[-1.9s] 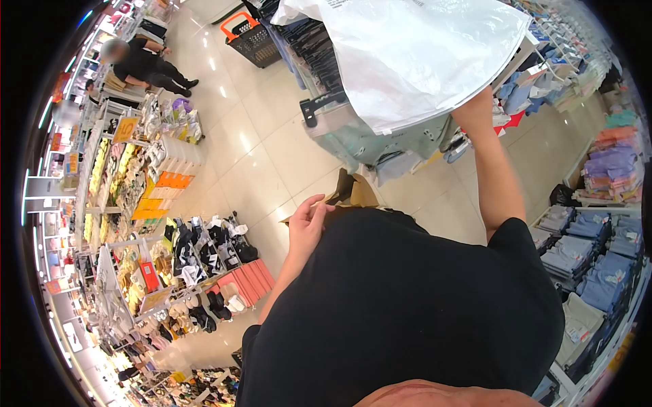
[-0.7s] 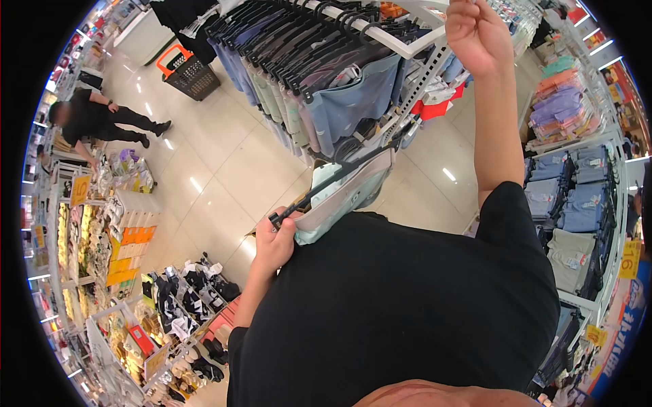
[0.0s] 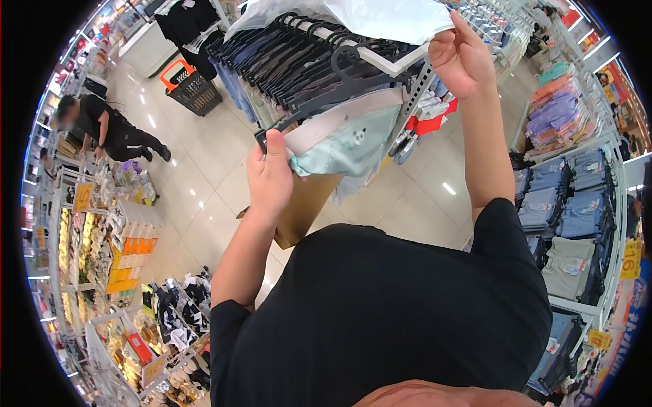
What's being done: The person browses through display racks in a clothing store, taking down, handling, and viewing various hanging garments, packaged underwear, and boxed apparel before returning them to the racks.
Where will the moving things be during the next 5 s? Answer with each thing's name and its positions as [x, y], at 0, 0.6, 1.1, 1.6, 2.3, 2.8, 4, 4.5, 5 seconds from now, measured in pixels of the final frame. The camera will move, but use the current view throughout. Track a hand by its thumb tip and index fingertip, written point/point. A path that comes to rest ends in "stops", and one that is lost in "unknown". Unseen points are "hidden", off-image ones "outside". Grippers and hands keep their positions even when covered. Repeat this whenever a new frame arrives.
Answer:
brown paper bag: [304, 207] [326, 196] [331, 195] [301, 208] [273, 222] [231, 219] [179, 211] [189, 131] [216, 94]
mint green underwear on hanger: [344, 134] [364, 124] [346, 146] [331, 151] [331, 151] [331, 151] hidden hidden hidden
white plastic cover: [367, 16] [376, 22] [369, 57] [366, 62] [320, 33] stops
light blue underwear on hanger: hidden hidden hidden hidden hidden hidden [262, 113] [268, 101] [280, 107]
left hand: [273, 134]/[293, 138] [339, 116]/[344, 133] [331, 157]/[326, 163] [264, 214]/[262, 200] [260, 224]/[254, 220] [221, 228]/[222, 223] [185, 211]/[185, 214] [192, 141]/[192, 142] [205, 97]/[206, 98]
right hand: [458, 16]/[441, 9] [458, 23]/[444, 20] [430, 54]/[414, 54] [428, 75]/[423, 62] [401, 107]/[407, 93] [280, 211]/[282, 205] [236, 141]/[241, 136] [247, 117]/[267, 111] [267, 115]/[273, 122]

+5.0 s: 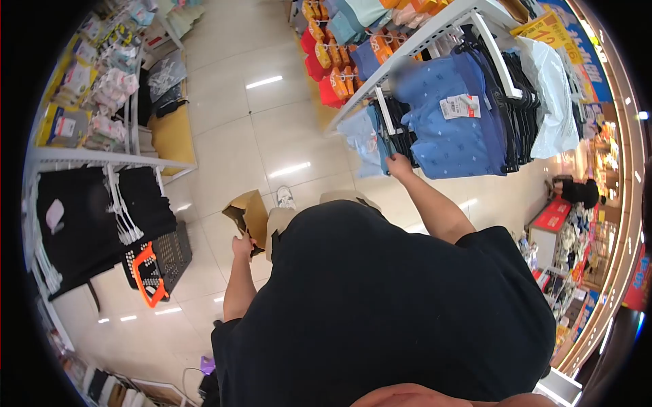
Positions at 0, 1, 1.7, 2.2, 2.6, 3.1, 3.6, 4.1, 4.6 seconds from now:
brown paper bag: [248, 217] [219, 150] [236, 124] [252, 164] [249, 187] [251, 189] [256, 177] [256, 152] [259, 99]
light blue underwear on hanger: [367, 140] [339, 151] [315, 128] [344, 162] [373, 158] [366, 141] stops
dark blue patterned boxers on hanger: [446, 117] [446, 117] [446, 117] [446, 117] [446, 117] [446, 117] [452, 116] [418, 112] [358, 151]
left hand: [247, 235]/[240, 236] [198, 155]/[209, 158] [265, 135]/[271, 132] [243, 146]/[252, 149] [223, 178]/[233, 181] [228, 180]/[239, 184] [241, 160]/[251, 166] [255, 131]/[263, 124] [289, 146]/[293, 137]
right hand: [384, 158]/[390, 157] [373, 164]/[367, 167] [364, 150]/[375, 145] [383, 167]/[390, 181] [396, 154]/[399, 165] [392, 155]/[402, 137] [507, 138]/[512, 136] [501, 146]/[505, 139] [473, 151]/[488, 150]

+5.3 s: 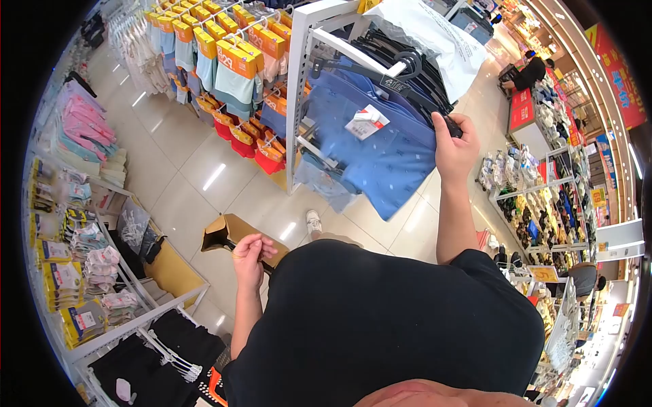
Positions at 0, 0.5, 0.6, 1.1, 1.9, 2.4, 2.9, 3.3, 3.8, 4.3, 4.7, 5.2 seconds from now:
brown paper bag: [240, 238] [225, 248] [222, 253] [223, 278] [191, 255] [155, 187] [144, 124] [142, 86] [145, 71] [149, 71] [153, 65] [158, 70]
dark blue patterned boxers on hanger: [372, 144] [368, 137] [369, 130] [361, 125] stops
orange pack of teal underwear: [235, 77] [235, 77] [235, 77] [235, 77] [230, 71] [216, 85] [170, 106] [153, 110] [158, 95] [159, 98] [158, 89] [174, 92]
left hand: [257, 242]/[261, 235] [237, 251]/[239, 244] [227, 254]/[229, 247] [238, 283]/[245, 288] [201, 257]/[204, 266] [160, 188]/[155, 197] [135, 132]/[146, 132] [145, 117]/[151, 99] [139, 89]/[145, 82] [144, 100]/[150, 90] [145, 90]/[162, 84] [152, 126]/[161, 108]
right hand: [437, 115]/[445, 121] [418, 118]/[426, 117] [416, 122]/[428, 116] [281, 120]/[280, 103] [232, 74]/[238, 67] [225, 68]/[231, 61] [173, 91]/[180, 92] [149, 114]/[156, 100] [169, 114]/[172, 111] [160, 102]/[172, 82] [156, 91]/[149, 83] [177, 75]/[184, 71]

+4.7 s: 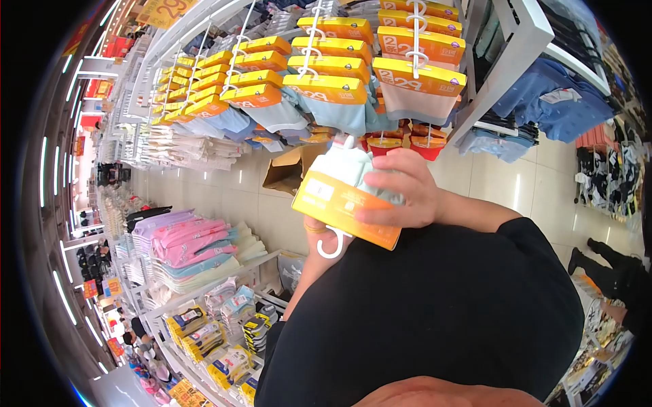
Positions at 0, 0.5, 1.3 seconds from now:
brown paper bag: [290, 170] [296, 166] [327, 185]
orange pack of teal underwear: [348, 195] [370, 180] [416, 105]
left hand: [328, 210]/[330, 180] [366, 233]/[355, 204] [348, 232]/[329, 199]
right hand: [375, 209]/[364, 213] [395, 169]/[386, 153] [438, 113]/[441, 102]

